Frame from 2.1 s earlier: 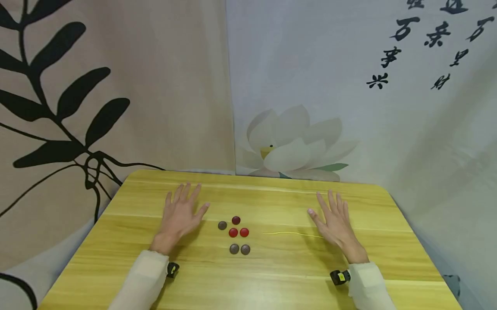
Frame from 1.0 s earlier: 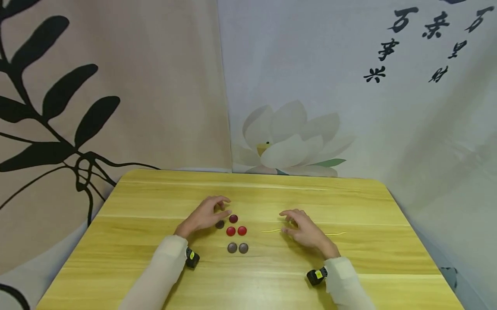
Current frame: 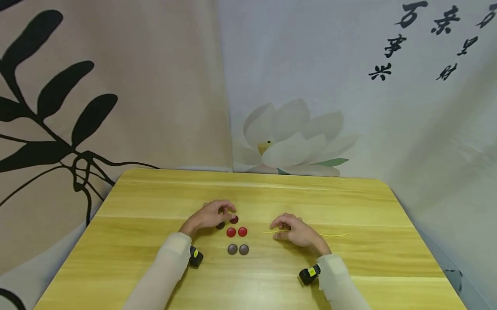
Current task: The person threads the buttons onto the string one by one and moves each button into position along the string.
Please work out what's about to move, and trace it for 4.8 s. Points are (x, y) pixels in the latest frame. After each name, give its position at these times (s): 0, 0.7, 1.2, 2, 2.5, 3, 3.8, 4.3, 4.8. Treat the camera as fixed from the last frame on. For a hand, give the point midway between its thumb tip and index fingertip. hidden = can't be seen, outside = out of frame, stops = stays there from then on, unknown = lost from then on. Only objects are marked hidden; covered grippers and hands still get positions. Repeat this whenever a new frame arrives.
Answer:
dark red button: (235, 220) (234, 219) (233, 219) (232, 216) (232, 212) (235, 210) (244, 212) (247, 211) (251, 211)
yellow string: (304, 233) (303, 233) (304, 233) (304, 233) (305, 233) (302, 233) (296, 231) (294, 232) (292, 231)
left hand: (232, 215) (231, 218) (230, 219) (225, 214) (227, 211) (228, 208) (237, 211) (240, 210) (244, 210)
right hand: (268, 233) (267, 233) (268, 233) (270, 227) (268, 223) (271, 219) (267, 219) (265, 217) (264, 216)

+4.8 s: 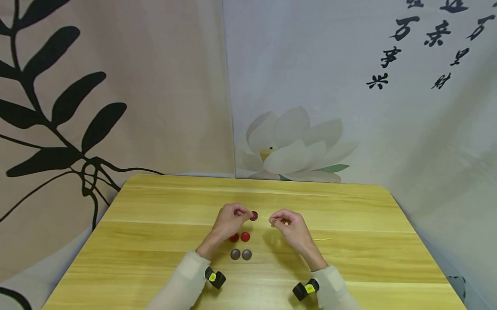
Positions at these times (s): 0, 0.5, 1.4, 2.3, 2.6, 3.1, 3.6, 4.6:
dark red button: (254, 215) (256, 216) (255, 217) (259, 218) (259, 218) (259, 219) (259, 219) (260, 225)
right hand: (266, 220) (263, 221) (263, 223) (260, 223) (261, 222) (259, 221) (258, 219) (252, 223)

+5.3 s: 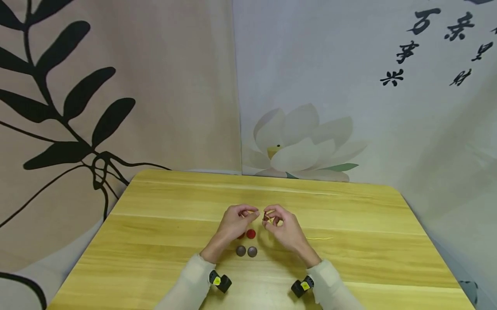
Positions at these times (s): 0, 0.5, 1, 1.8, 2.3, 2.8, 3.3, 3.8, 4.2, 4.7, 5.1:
dark red button: (266, 217) (267, 219) (268, 220) (268, 221) (268, 222) (270, 221) (273, 222) (278, 223) (281, 224) (284, 227) (288, 229)
left hand: (254, 212) (256, 215) (257, 216) (255, 217) (253, 217) (249, 215) (248, 214) (245, 213) (244, 212) stops
right hand: (260, 218) (261, 219) (262, 221) (262, 223) (263, 223) (265, 223) (268, 224) (272, 225) (275, 225) (279, 228) (282, 230)

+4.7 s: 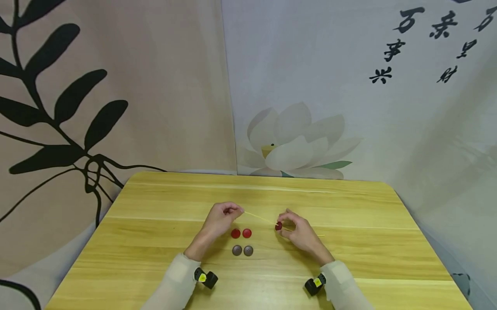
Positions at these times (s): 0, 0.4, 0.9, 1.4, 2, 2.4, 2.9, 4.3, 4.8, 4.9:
dark red button: (279, 226) (282, 227) (288, 228) stops
yellow string: (283, 228) (279, 226) (282, 226) (283, 226) (283, 226) (282, 225) (280, 226) (275, 218) stops
right hand: (274, 227) (277, 229) (281, 229) (283, 230) (283, 230) (282, 227) (272, 216) (252, 213) stops

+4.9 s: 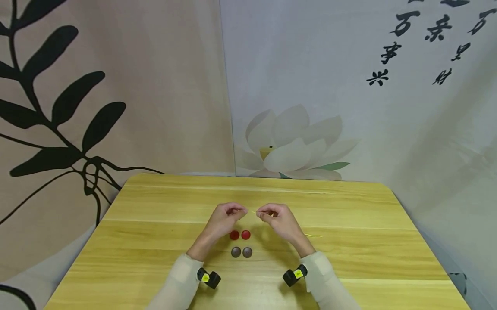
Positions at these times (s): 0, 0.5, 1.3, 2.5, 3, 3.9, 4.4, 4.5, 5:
yellow string: (273, 218) (272, 228) (273, 230) (273, 231) (273, 231) (273, 231) (273, 230) stops
left hand: (242, 211) (226, 214) (220, 222) (220, 227) (219, 227) (218, 224) (218, 221) stops
right hand: (253, 214) (259, 211) (265, 212) (267, 213) (267, 212) (265, 211) (264, 210) stops

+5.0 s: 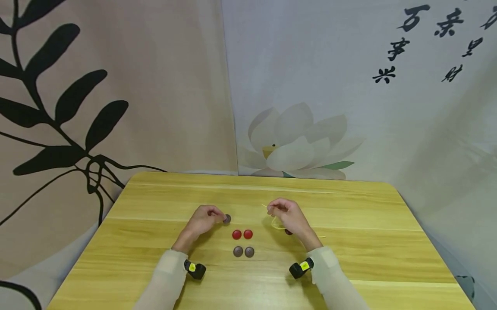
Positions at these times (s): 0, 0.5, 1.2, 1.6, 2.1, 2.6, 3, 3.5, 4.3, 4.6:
gray-brown button: (227, 220) (229, 215) (239, 208) (246, 207) (250, 207) (254, 208) stops
yellow string: (276, 227) (278, 227) (279, 219) (278, 216) stops
left hand: (220, 217) (222, 214) (232, 207) (239, 206) (242, 206) (246, 207) stops
right hand: (265, 208) (265, 208) (260, 209) (259, 209) stops

